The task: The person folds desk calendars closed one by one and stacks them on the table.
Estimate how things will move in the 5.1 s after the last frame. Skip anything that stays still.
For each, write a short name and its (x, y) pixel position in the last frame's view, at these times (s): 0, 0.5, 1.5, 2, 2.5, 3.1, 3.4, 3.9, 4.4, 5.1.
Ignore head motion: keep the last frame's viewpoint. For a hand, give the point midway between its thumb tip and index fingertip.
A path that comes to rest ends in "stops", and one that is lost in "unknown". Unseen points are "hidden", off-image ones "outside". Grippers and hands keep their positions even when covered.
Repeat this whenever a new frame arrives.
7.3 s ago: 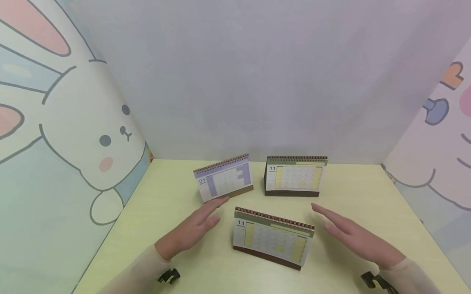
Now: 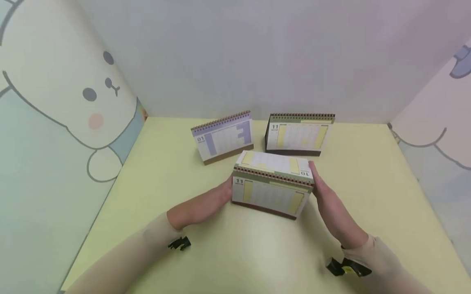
right hand: (313, 166) (313, 160) (312, 157) (314, 159) (315, 159) (315, 156) (315, 153) (318, 154) (320, 156) (324, 156)

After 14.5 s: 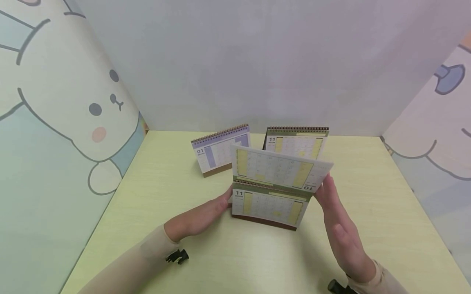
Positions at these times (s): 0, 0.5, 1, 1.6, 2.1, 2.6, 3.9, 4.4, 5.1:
right hand: (332, 200) (334, 201) (335, 204) (335, 208) (334, 210) (335, 212) (333, 221) (332, 225) (328, 235)

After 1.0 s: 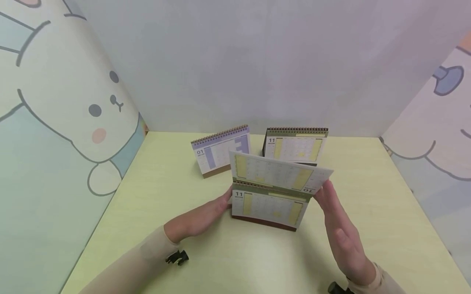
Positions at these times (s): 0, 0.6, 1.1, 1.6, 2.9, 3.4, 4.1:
right hand: (334, 205) (334, 208) (334, 210) (334, 213) (332, 221) (332, 226) (328, 235)

